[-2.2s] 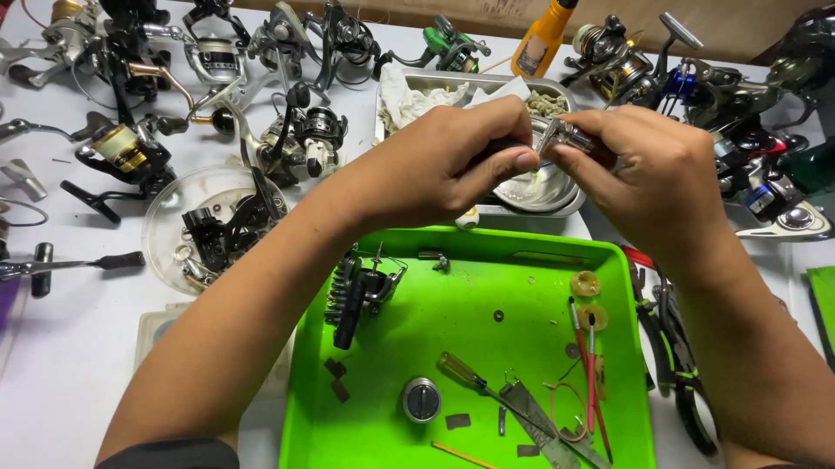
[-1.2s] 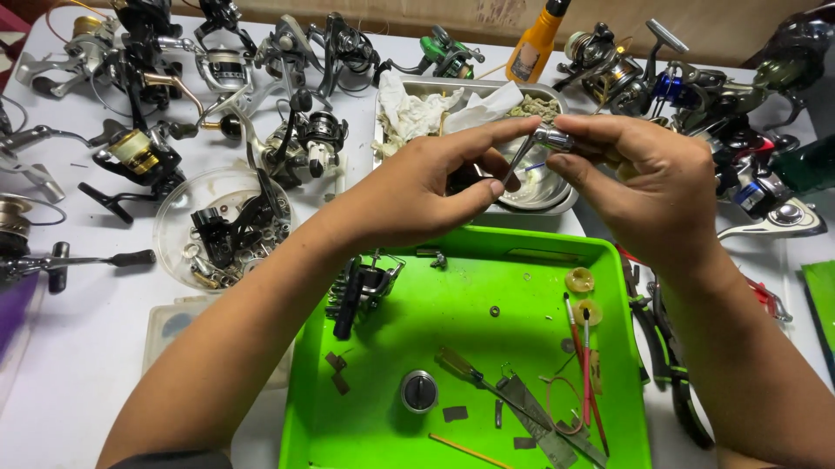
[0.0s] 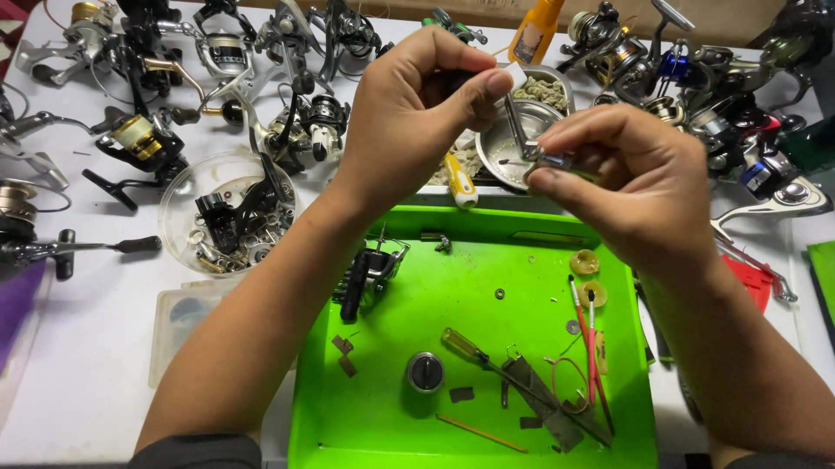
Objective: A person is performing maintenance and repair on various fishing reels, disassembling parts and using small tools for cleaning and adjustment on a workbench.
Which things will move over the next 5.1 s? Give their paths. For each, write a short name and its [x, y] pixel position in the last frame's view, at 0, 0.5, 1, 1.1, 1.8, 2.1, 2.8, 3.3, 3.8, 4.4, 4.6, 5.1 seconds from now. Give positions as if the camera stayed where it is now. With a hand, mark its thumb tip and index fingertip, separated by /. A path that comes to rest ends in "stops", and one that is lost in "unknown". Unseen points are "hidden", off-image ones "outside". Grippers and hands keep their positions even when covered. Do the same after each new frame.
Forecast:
metal reel crank handle: [518, 133] [528, 129] [554, 134] [538, 146] [570, 152] [574, 153] [335, 80] [327, 133] [374, 164] [397, 172] [420, 197] [493, 235]
left hand: [508, 83]/[492, 76] [520, 79]/[499, 76] [537, 117]/[517, 110] [541, 91]/[519, 85] [547, 186]/[524, 174] [549, 173]/[526, 160] [334, 98]/[354, 107] [332, 154]/[323, 178] [368, 182]/[361, 187] [391, 178]/[415, 185] [411, 200]/[433, 209] [479, 241]/[479, 243]
right hand: [533, 181]/[554, 149] [548, 194]/[567, 162] [569, 175]/[600, 157] [540, 202]/[562, 185] [576, 146]/[611, 154] [581, 144]/[622, 159] [428, 139]/[424, 109] [416, 142]/[434, 156] [409, 142]/[419, 150] [422, 145]/[418, 149] [424, 136]/[420, 122] [638, 231]/[624, 171]

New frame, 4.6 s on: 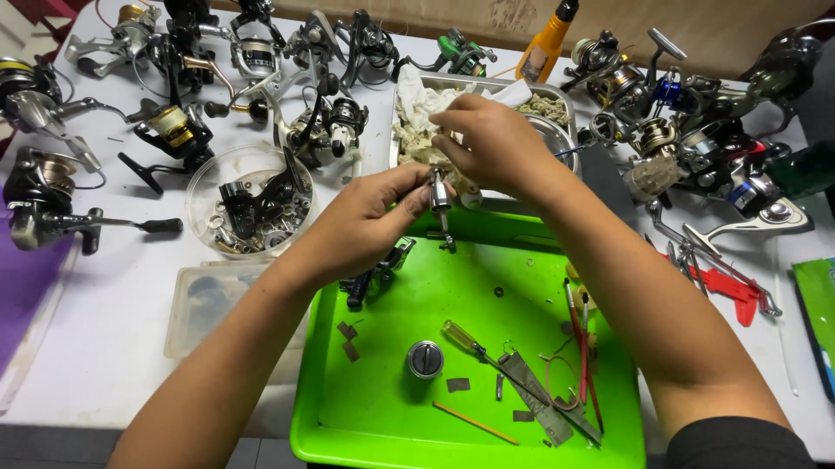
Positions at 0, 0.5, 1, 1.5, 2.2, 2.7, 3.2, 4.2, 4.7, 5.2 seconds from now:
metal reel crank handle: [437, 186] [503, 218] [513, 283] [498, 276] [359, 187] [337, 180] [346, 171] [522, 256] [480, 234] [494, 255]
long wooden skewer: hidden [459, 132] [459, 132] [459, 132] [459, 132] [479, 125] [500, 117] [683, 221] [643, 242] [642, 257]
left hand: [429, 188]/[448, 198] [491, 223]/[490, 226] [511, 286]/[533, 290] [498, 276]/[522, 276] [379, 202]/[398, 201] [355, 190]/[380, 187] [358, 192]/[391, 184] [515, 242]/[528, 225] [475, 216]/[481, 208] [490, 255]/[502, 248]
right hand: [439, 138]/[436, 126] [634, 230]/[622, 173] [542, 380]/[538, 365] [495, 433]/[499, 437] [492, 121]/[490, 118] [464, 114]/[457, 104] [499, 115]/[497, 98] [625, 228]/[634, 221] [593, 241]/[600, 234] [596, 256]/[612, 251]

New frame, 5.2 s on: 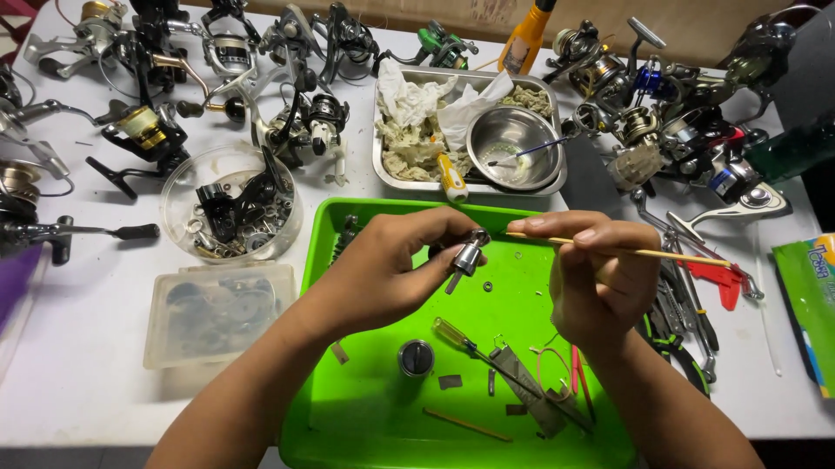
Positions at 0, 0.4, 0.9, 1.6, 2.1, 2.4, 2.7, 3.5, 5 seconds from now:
metal reel crank handle: [471, 251] [481, 251] [470, 250] [464, 246] [465, 253] [464, 253] [462, 245] [457, 234] [456, 233]
long wooden skewer: [616, 249] [601, 241] [584, 238] [571, 252] [570, 239] [570, 239] [567, 233] [550, 250] [550, 239]
left hand: [467, 252]/[479, 244] [470, 256]/[496, 250] [471, 258]/[493, 258] [470, 258]/[469, 276] [462, 259]/[497, 263] [461, 258]/[490, 265] [458, 258]/[475, 278] stops
right hand: [572, 249]/[587, 243] [561, 241]/[570, 237] [542, 243]/[549, 236] [518, 256]/[535, 249] [522, 245]/[539, 244] [523, 245]/[538, 247] [523, 240]/[537, 239] [500, 247]/[513, 246] [500, 245]/[504, 238]

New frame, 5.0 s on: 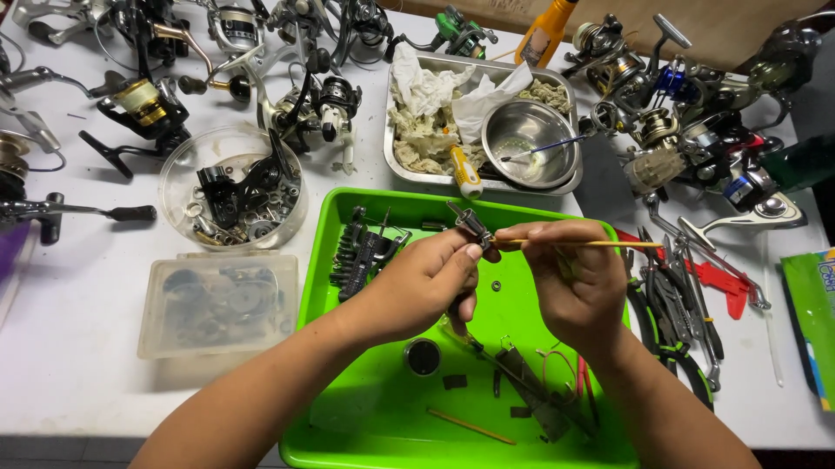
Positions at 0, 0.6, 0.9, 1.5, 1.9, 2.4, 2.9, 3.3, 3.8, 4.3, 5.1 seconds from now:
long wooden skewer: [577, 244] [574, 231] [573, 219] [576, 249] [563, 265] [570, 260] [566, 269] [576, 248] [573, 261] [567, 270] [570, 264]
left hand: [473, 250]/[491, 277] [475, 250]/[478, 288] [474, 251]/[484, 282] [475, 252]/[479, 287] [474, 246]/[479, 281] [467, 245]/[484, 276] [465, 246]/[486, 269] [470, 244]/[489, 266] [468, 247]/[482, 277] [467, 243]/[478, 279] [472, 247]/[480, 285]
right hand: [521, 247]/[527, 240] [526, 238]/[529, 235] [535, 231]/[537, 228] [520, 248]/[528, 242] [501, 248]/[507, 247] [512, 247]/[529, 250] [509, 250]/[526, 251] [529, 242]/[536, 242] [520, 249]/[534, 248] [507, 250]/[525, 254] [512, 250]/[525, 248]

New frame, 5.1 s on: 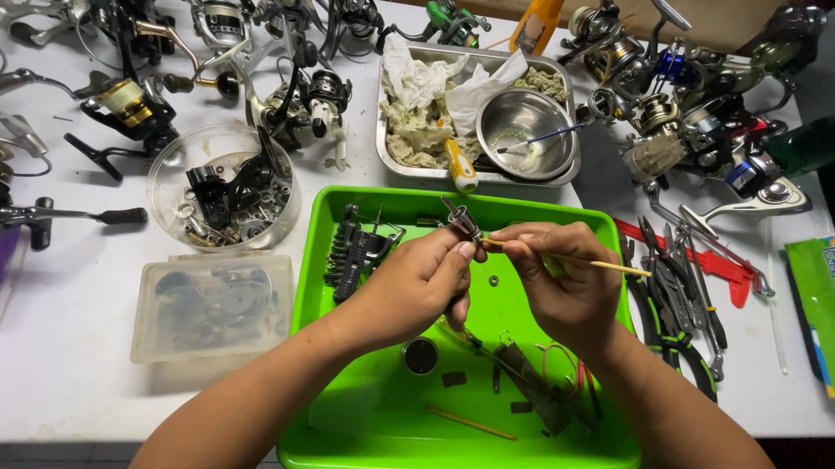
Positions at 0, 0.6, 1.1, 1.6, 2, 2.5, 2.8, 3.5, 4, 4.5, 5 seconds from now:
long wooden skewer: [566, 257] [564, 273] [561, 270] [567, 272] [564, 269] [560, 278] [565, 274] [574, 259] [580, 258] [561, 258] [556, 261]
left hand: [466, 242]/[474, 281] [465, 245]/[479, 279] [461, 245]/[478, 274] [463, 248]/[481, 277] [465, 246]/[477, 281] [466, 245]/[474, 285] [469, 243]/[473, 288] [464, 244]/[480, 272] [489, 253]/[485, 272] [466, 252]/[476, 272] [465, 251]/[470, 280]
right hand: [507, 244]/[520, 242] [502, 245]/[522, 257] [499, 248]/[521, 252] [505, 248]/[527, 256] [503, 250]/[523, 255] [497, 248]/[516, 259] [503, 244]/[524, 259] [521, 240]/[537, 246] [530, 244]/[544, 247] [508, 249]/[522, 241] [503, 242]/[515, 238]

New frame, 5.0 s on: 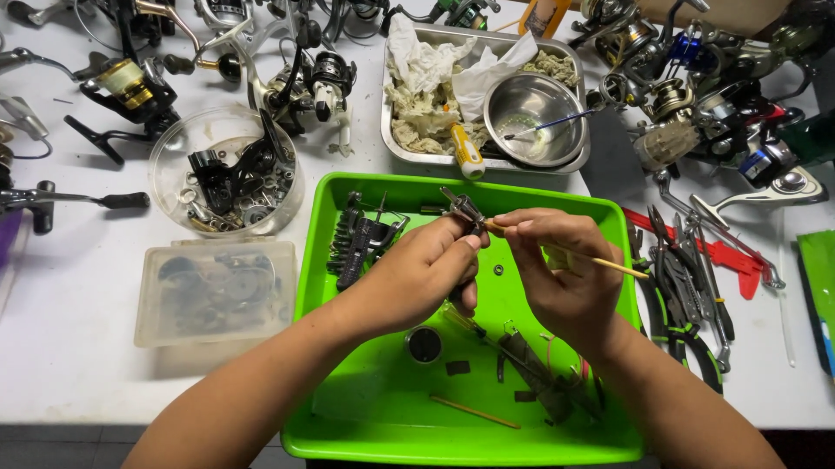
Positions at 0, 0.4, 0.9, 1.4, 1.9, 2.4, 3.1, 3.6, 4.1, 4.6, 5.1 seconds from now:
metal reel crank handle: [470, 216] [471, 218] [472, 218] [471, 220] [469, 218] [482, 238] [499, 274] [496, 283] [498, 256] [497, 270] [503, 278]
long wooden skewer: [566, 250] [571, 245] [565, 263] [577, 242] [572, 239] [527, 86] [421, 28] [404, 36] [511, 69] [546, 293] [512, 360]
left hand: [472, 239]/[476, 268] [472, 246]/[482, 272] [472, 247]/[485, 267] [475, 245]/[481, 276] [475, 244]/[482, 274] [488, 270]/[483, 291] [484, 277]/[506, 252] [477, 255]/[498, 248] [481, 278]/[498, 249] [466, 275]/[514, 262] [487, 300]/[522, 253]
right hand: [511, 230]/[524, 226] [509, 234]/[524, 230] [499, 236]/[511, 240] [517, 232]/[532, 231] [517, 231]/[534, 229] [488, 107]/[484, 101] [425, 78]/[431, 77] [409, 74]/[421, 67] [493, 124]/[482, 76] [543, 340]/[531, 290] [512, 299]/[512, 265]

